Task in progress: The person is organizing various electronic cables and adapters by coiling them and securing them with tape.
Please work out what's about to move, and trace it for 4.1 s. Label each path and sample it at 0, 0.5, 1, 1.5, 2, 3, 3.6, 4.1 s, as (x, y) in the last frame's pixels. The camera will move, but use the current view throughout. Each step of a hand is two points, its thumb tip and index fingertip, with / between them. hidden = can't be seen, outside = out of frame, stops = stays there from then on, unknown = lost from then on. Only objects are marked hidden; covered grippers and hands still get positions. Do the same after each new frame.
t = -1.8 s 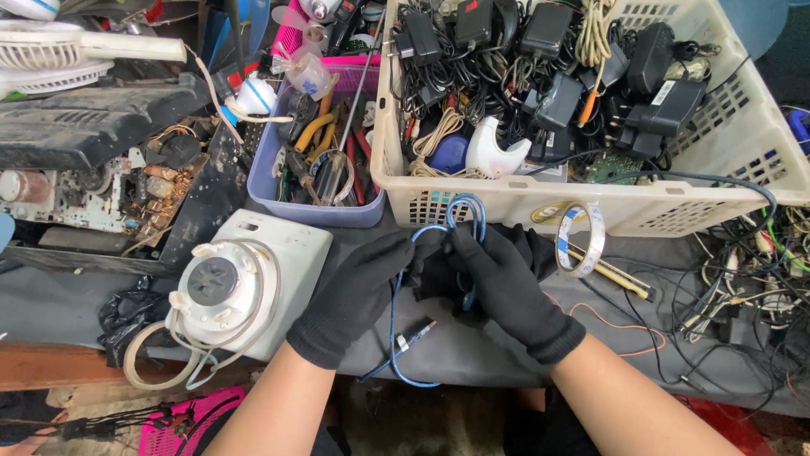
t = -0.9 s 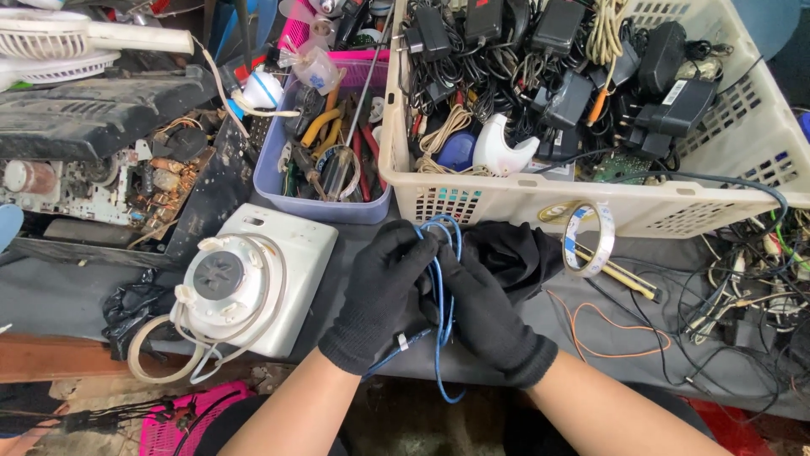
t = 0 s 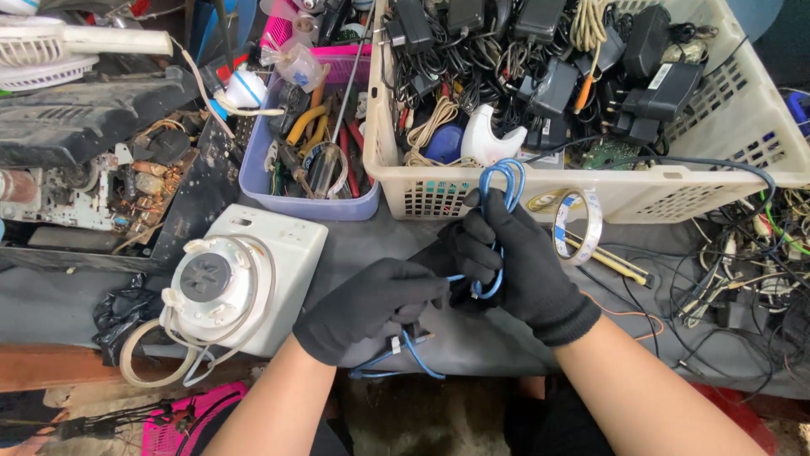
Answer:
blue USB cable: (496, 234) (433, 233) (440, 227) (426, 241) (434, 244) (431, 252) (430, 251) (457, 230)
left hand: (448, 280)/(424, 311) (405, 230)/(407, 244) (389, 230)/(401, 238) (415, 234)/(425, 218) (419, 229)/(418, 230) (413, 264)/(413, 273) (417, 236)/(405, 231) (408, 226)/(429, 229)
right hand: (492, 195)/(466, 200) (412, 214)/(421, 229) (423, 220)/(429, 211) (409, 238)/(417, 214) (406, 240)/(407, 263) (420, 248)/(413, 241) (411, 266)/(413, 274) (440, 222)/(442, 248)

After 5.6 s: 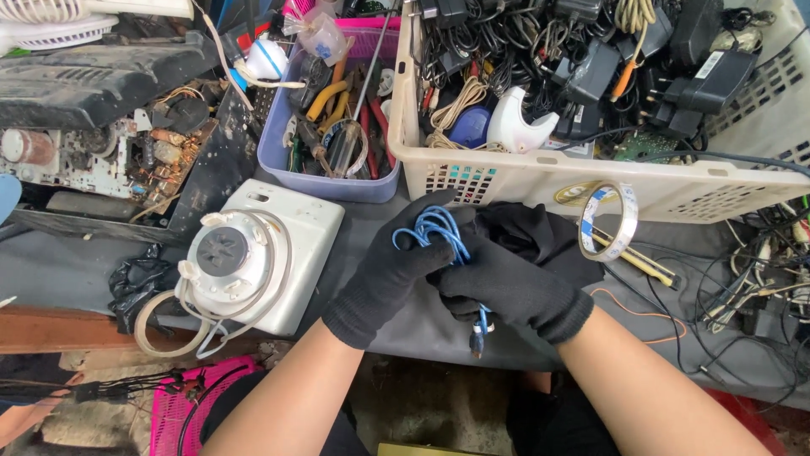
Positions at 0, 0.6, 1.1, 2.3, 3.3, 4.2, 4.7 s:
blue USB cable: (443, 238) (430, 256) (453, 268) (494, 279) (484, 233) (483, 235) (480, 241)
left hand: (458, 246)/(456, 196) (428, 217)/(409, 229) (446, 293)/(473, 238) (474, 293)/(458, 264) (473, 251)/(456, 262) (468, 246)/(448, 265) (464, 256)/(435, 269)
right hand: (441, 285)/(437, 277) (415, 281)/(421, 293) (424, 276)/(436, 282) (499, 295)/(500, 259) (644, 190)/(628, 190) (636, 187)/(628, 193) (650, 179)/(646, 197)

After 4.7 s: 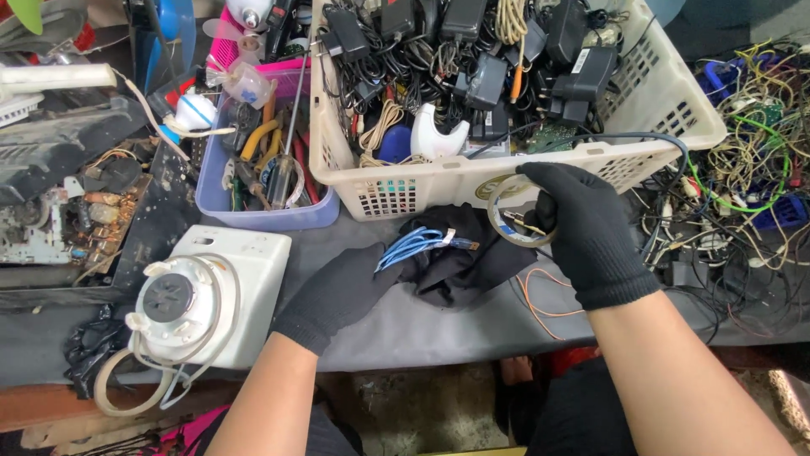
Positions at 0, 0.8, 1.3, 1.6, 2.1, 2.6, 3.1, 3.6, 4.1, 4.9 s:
blue USB cable: (415, 244) (387, 241) (373, 244) (373, 244) (384, 238) (381, 238) (387, 243) (392, 244) (386, 247) (382, 246)
roll of clear tape with white and blue core: (523, 210) (399, 288) (389, 286) (383, 284) (392, 278) (402, 272) (404, 281) (407, 290) (419, 307) (401, 285)
left hand: (402, 261)/(379, 277) (370, 265)/(364, 274) (358, 270)/(348, 291) (360, 274)/(351, 294) (362, 246)/(358, 287) (356, 239)/(360, 284) (365, 238)/(371, 285) (376, 278)/(375, 250) (372, 245)/(376, 290) (368, 258)/(366, 294)
right hand: (538, 165)/(540, 181) (384, 268)/(374, 266) (353, 257)/(353, 255) (356, 258)/(360, 269) (362, 257)/(370, 267) (357, 260)/(377, 269) (364, 257)/(385, 268) (378, 249)/(389, 275) (360, 274)/(384, 279) (379, 278)/(379, 261)

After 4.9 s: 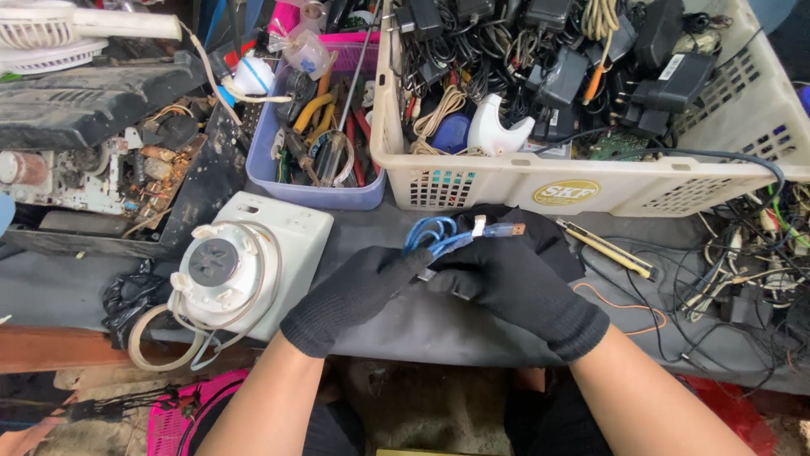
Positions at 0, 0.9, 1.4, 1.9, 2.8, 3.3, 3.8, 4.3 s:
blue USB cable: (439, 241) (407, 298) (405, 314) (406, 296) (433, 256) (440, 263) (434, 260) (428, 258)
roll of clear tape with white and blue core: (453, 284) (438, 324) (408, 351) (417, 325) (446, 291) (442, 301) (434, 294) (433, 292)
left hand: (421, 250)/(411, 286) (440, 291)/(403, 321) (449, 292)/(414, 320) (432, 262)/(407, 305) (451, 273)/(446, 222) (434, 271)/(440, 244) (426, 267)/(433, 239) (432, 267)/(427, 241)
right hand: (436, 274)/(436, 256) (422, 297)/(405, 271) (398, 337)/(397, 299) (415, 311)/(416, 280) (453, 269)/(445, 236) (446, 267)/(437, 235) (427, 265)/(425, 249) (420, 257)/(426, 254)

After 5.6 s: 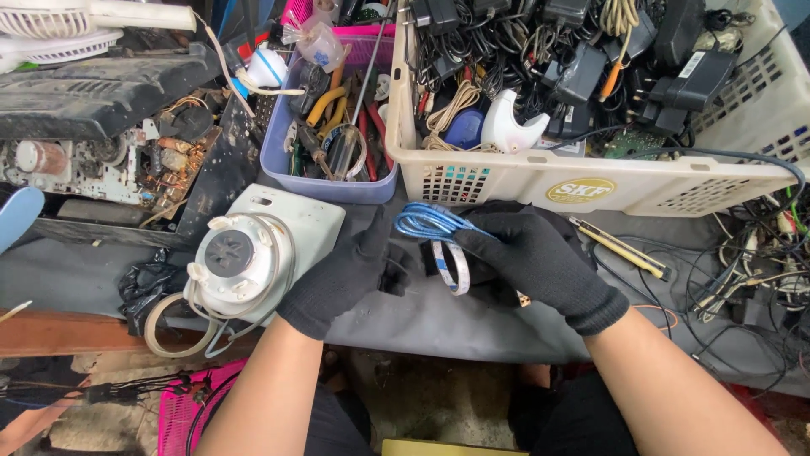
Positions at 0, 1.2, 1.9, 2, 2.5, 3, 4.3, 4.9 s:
blue USB cable: (439, 224) (414, 283) (420, 279) (419, 276) (410, 275) (412, 276) (411, 280) (416, 272)
roll of clear tape with white and blue core: (451, 265) (426, 246) (420, 243) (419, 242) (418, 236) (415, 232) (419, 228) (415, 220)
left hand: (403, 219)/(432, 247) (425, 261)/(435, 261) (436, 271)/(439, 250) (432, 270)/(435, 248) (430, 266)/(432, 237) (432, 261)/(433, 237) (436, 260)/(432, 246) (429, 239)/(422, 236)
right hand: (455, 223)/(452, 222) (440, 277)/(434, 255) (437, 295)/(437, 266) (427, 294)/(423, 261) (437, 253)/(433, 256) (429, 260)/(438, 278) (424, 276)/(422, 268) (438, 265)/(439, 249)

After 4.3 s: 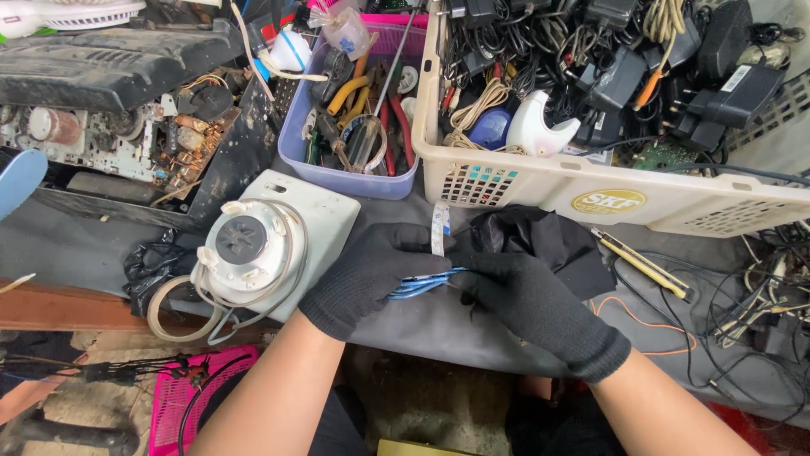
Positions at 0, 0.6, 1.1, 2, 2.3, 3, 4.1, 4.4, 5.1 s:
blue USB cable: (428, 281) (433, 273) (440, 275) (457, 236) (474, 213) (483, 203) (440, 245) (441, 245) (458, 256)
roll of clear tape with white and blue core: (440, 228) (437, 219) (443, 221) (480, 238) (515, 253) (492, 258) (463, 293) (463, 295) (458, 282)
left hand: (456, 263)/(451, 247) (451, 240)/(441, 237) (457, 249)/(415, 269) (489, 278)/(491, 256) (507, 303)/(505, 282) (485, 292)/(487, 285) (480, 249)/(468, 250) (473, 254)/(456, 252) (467, 260)/(453, 237)
right hand: (443, 278)/(440, 269) (457, 268)/(458, 251) (460, 271)/(454, 271) (483, 250)/(479, 241) (507, 231)/(509, 206) (521, 221)/(518, 195) (471, 251)/(467, 231) (469, 251)/(468, 240) (462, 259)/(464, 248)

